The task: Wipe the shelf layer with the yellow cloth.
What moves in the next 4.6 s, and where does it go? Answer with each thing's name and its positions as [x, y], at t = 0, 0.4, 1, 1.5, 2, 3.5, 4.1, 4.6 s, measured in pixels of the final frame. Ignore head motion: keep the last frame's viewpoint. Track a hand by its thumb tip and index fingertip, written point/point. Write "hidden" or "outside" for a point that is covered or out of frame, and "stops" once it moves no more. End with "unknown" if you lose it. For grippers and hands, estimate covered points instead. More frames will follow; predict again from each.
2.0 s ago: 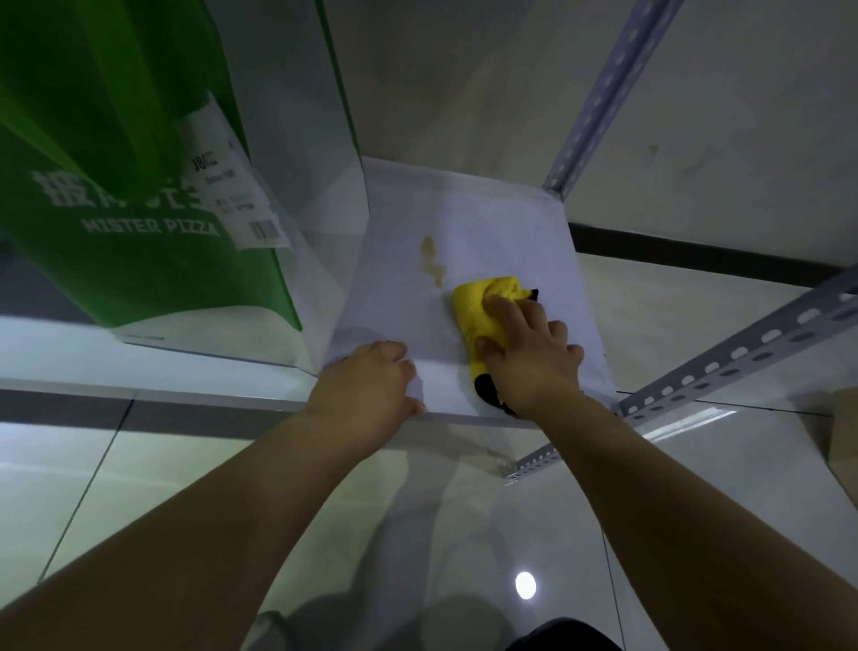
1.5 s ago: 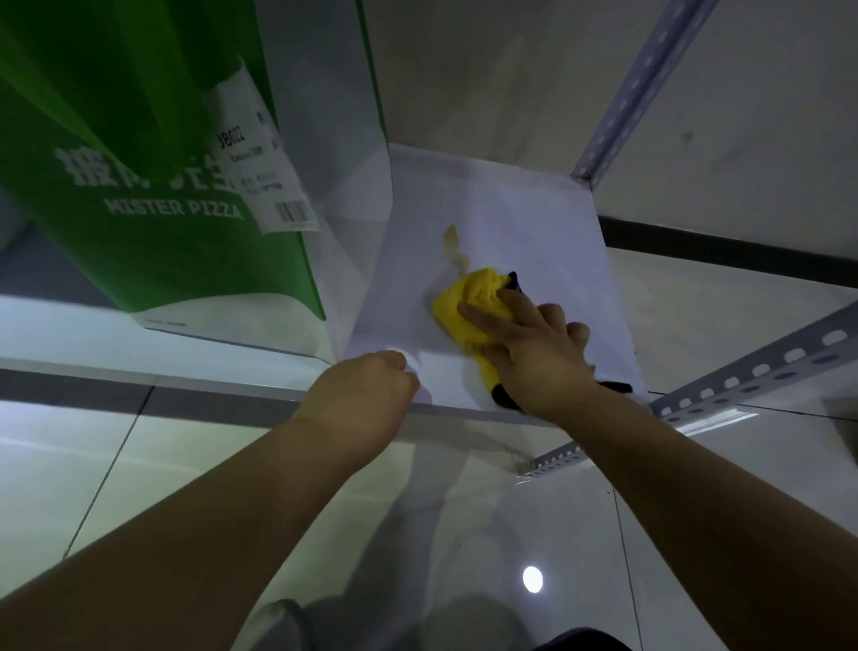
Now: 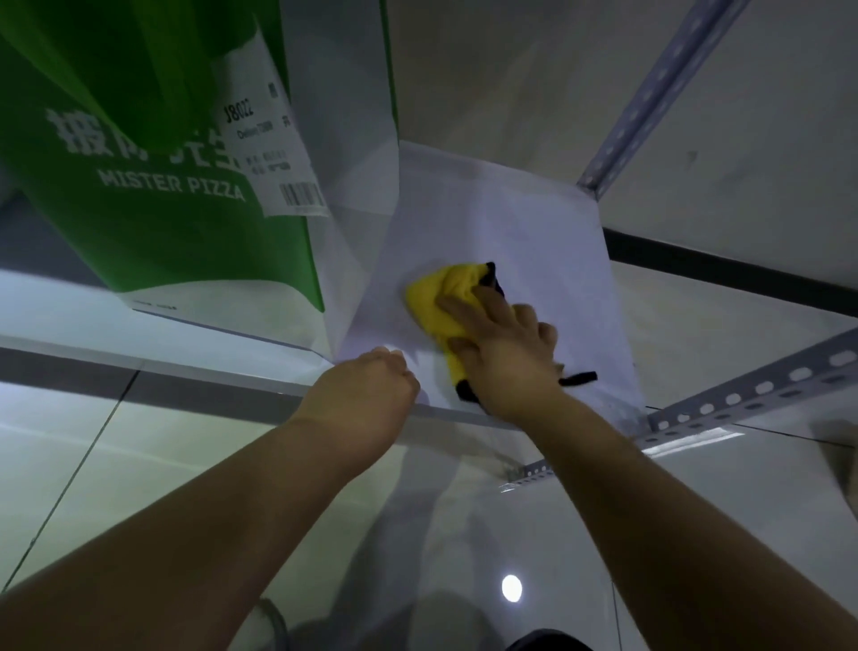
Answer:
yellow cloth with black trim: [456, 311] [494, 324] [568, 335] [570, 360] [570, 360] [556, 369] [362, 366] [174, 315]
green Mister Pizza bag with small label: [201, 154] [201, 154] [201, 154] [201, 154] [265, 105] [416, 116] stops
left hand: [397, 387]/[428, 374] [394, 389]/[422, 377] [361, 415]/[392, 400] [161, 272]/[128, 243] [179, 254]/[136, 198] [341, 349]/[318, 274] [142, 424]/[109, 346] [22, 352]/[15, 298]
right hand: [459, 332]/[444, 291] [481, 351]/[477, 300] [515, 355]/[539, 304] [341, 321]/[374, 260] [393, 265]/[393, 250] [536, 368]/[539, 332] [360, 357]/[358, 289] [185, 314]/[200, 240]

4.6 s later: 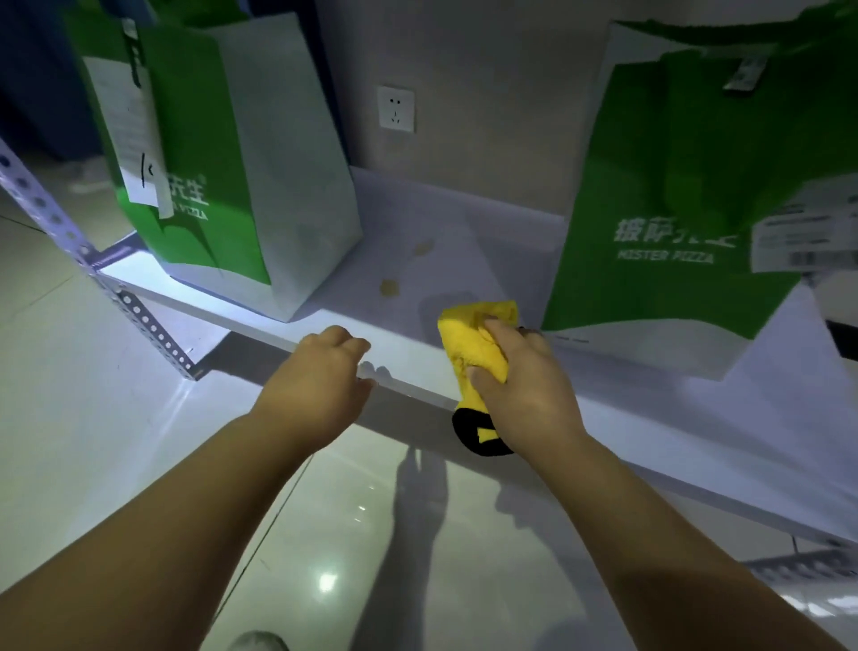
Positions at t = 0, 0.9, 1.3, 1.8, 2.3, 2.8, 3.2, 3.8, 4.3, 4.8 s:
yellow cloth with black trim: [479, 362] [390, 309] [431, 267] [404, 265] [419, 266] [418, 323] [408, 325] stops
green Mister Pizza bag marked 14: [221, 168] [221, 168] [221, 168] [221, 168] [221, 168] [221, 168] [221, 168] [221, 168] [285, 140] [332, 144]
left hand: [375, 374]/[367, 337] [368, 352]/[366, 348] [368, 334]/[366, 332] [372, 330]/[367, 333] [371, 332]/[368, 341] [373, 367]/[357, 361] [269, 377]/[256, 365] [158, 252]/[120, 212] [222, 238]/[219, 224] [278, 243]/[265, 196]
right hand: [474, 361]/[486, 307] [397, 323]/[378, 292] [435, 274]/[438, 243] [409, 276]/[398, 249] [420, 275]/[419, 247] [423, 338]/[422, 304] [353, 327]/[350, 326] [234, 274]/[272, 230] [336, 260]/[347, 228] [371, 254]/[414, 208]

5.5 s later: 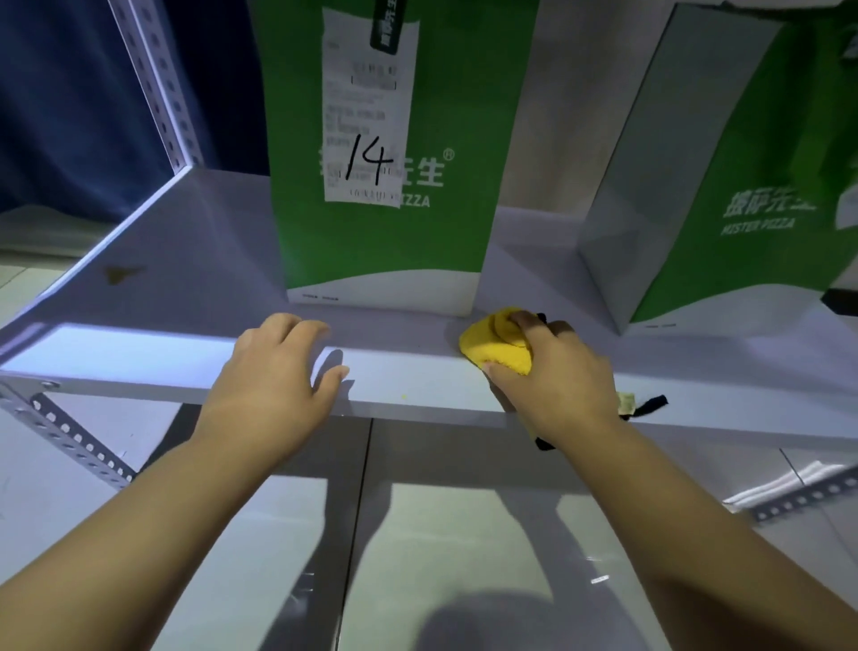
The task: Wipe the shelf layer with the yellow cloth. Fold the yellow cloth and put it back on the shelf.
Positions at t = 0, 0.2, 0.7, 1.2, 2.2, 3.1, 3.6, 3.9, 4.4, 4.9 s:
yellow cloth with black trim: [507, 349] [468, 376] [212, 351] [53, 295] [84, 252] [321, 383] [522, 432] hidden hidden hidden
left hand: [340, 360]/[321, 322] [309, 368]/[296, 339] [117, 394]/[113, 371] [90, 364]/[102, 386] [62, 372]/[96, 384] [194, 385]/[191, 383] [303, 408]/[305, 410] unknown
right hand: [487, 357]/[512, 310] [453, 378]/[464, 325] [223, 352]/[256, 304] [102, 302]/[85, 263] [134, 266]/[120, 230] [350, 397]/[324, 349] [509, 432]/[489, 373] unknown

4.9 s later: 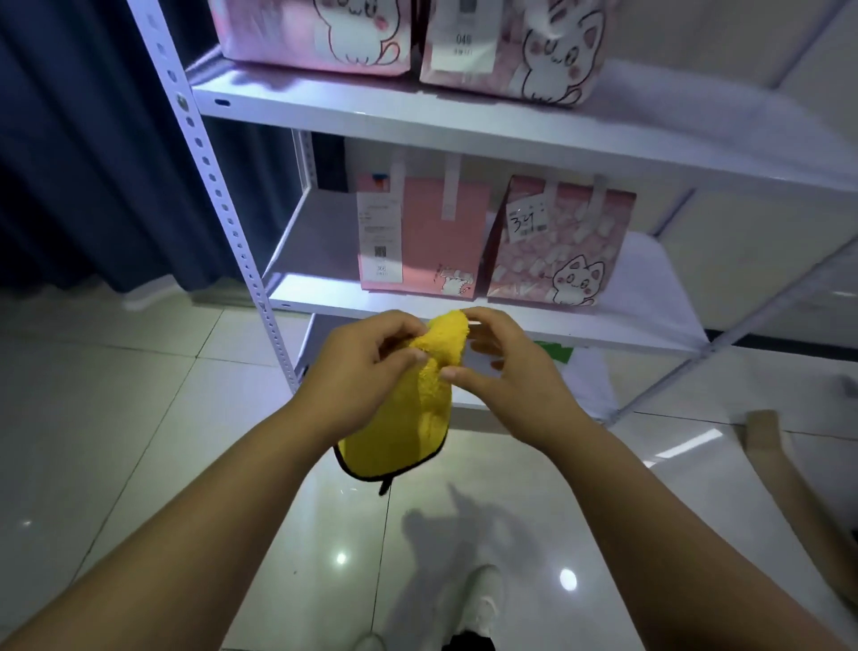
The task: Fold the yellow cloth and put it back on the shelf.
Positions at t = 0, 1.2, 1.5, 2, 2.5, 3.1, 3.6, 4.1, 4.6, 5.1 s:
yellow cloth with black trim: [405, 403] outside outside outside outside outside outside outside outside outside
left hand: [425, 348]/[436, 337] outside outside [476, 633]/[546, 650] [319, 515]/[324, 591] [226, 572]/[242, 514] [204, 567]/[206, 536] outside [257, 614]/[253, 632] outside
right hand: [439, 369]/[454, 313] outside outside outside/[817, 562] outside outside outside outside outside outside

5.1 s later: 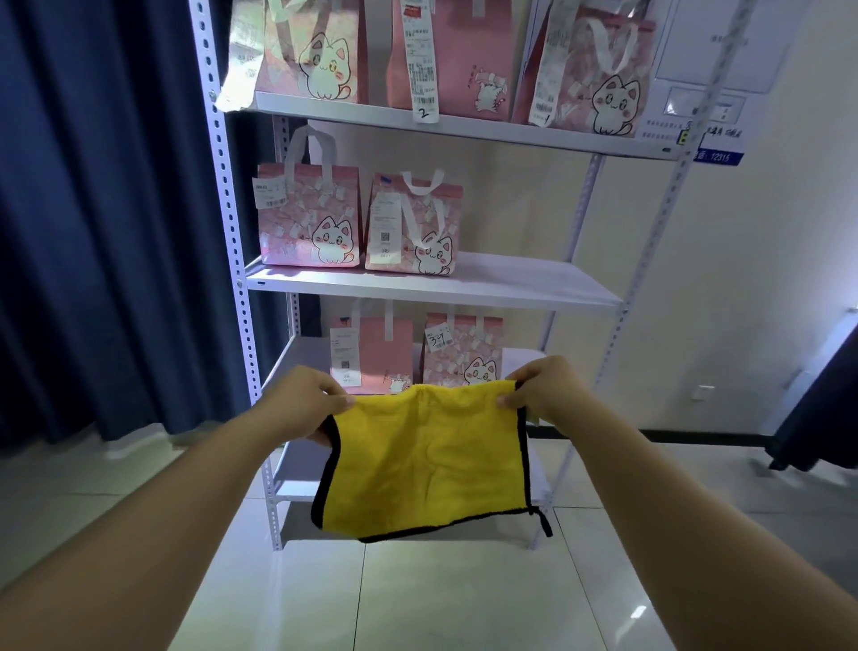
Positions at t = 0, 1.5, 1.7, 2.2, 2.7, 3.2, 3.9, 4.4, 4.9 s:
yellow cloth with black trim: [429, 459] [418, 409] [403, 414] [447, 388] [556, 314] [579, 285] [579, 267] [567, 283] [571, 278]
left hand: [350, 399]/[349, 408] [372, 399]/[368, 395] [364, 351]/[354, 348] [414, 331]/[414, 316] [518, 284]/[517, 282] [549, 251]/[548, 249] [553, 265]/[554, 261] [544, 273]/[540, 268] [561, 278]/[558, 272]
right hand: [493, 405]/[505, 391] [466, 337]/[452, 324] [484, 339]/[469, 334] [523, 338]/[511, 336] [602, 293]/[592, 292] [618, 260]/[610, 258] [608, 268]/[603, 264] [587, 277]/[584, 277] [574, 283]/[567, 279]

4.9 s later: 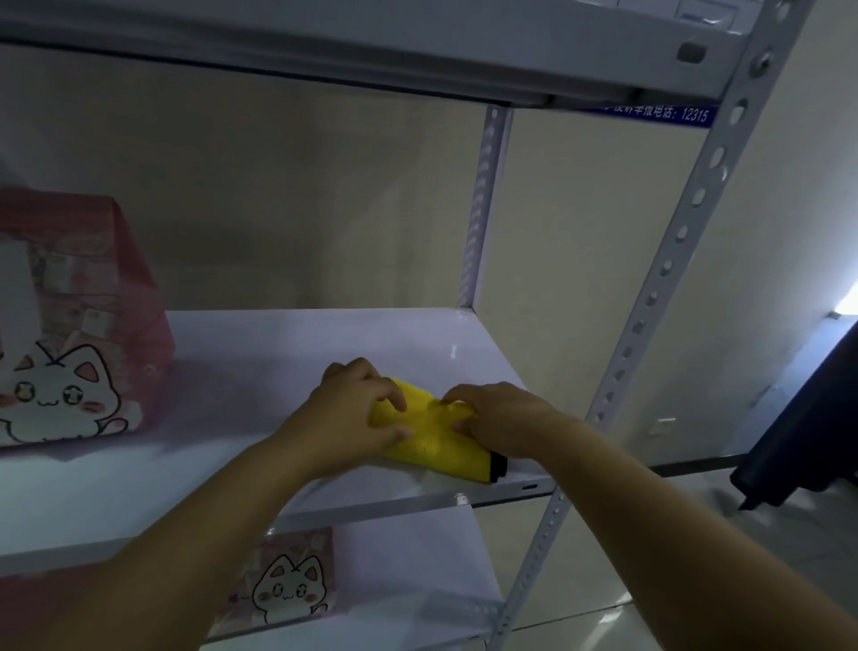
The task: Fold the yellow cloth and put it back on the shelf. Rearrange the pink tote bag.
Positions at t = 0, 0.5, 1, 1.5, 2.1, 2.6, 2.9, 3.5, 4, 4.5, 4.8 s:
yellow cloth with black trim: [434, 432] [463, 407] [488, 409] [511, 430] stops
pink cat tote bag with long receipt: outside outside outside outside outside outside outside outside hidden hidden [73, 517]
left hand: [410, 427]/[407, 407] [457, 423]/[452, 401] [476, 428]/[474, 399] [394, 369]/[387, 356] outside unknown
right hand: [453, 416]/[443, 396] [496, 434]/[484, 398] [518, 437]/[508, 425] [447, 355]/[438, 339] [332, 111]/[311, 125] unknown

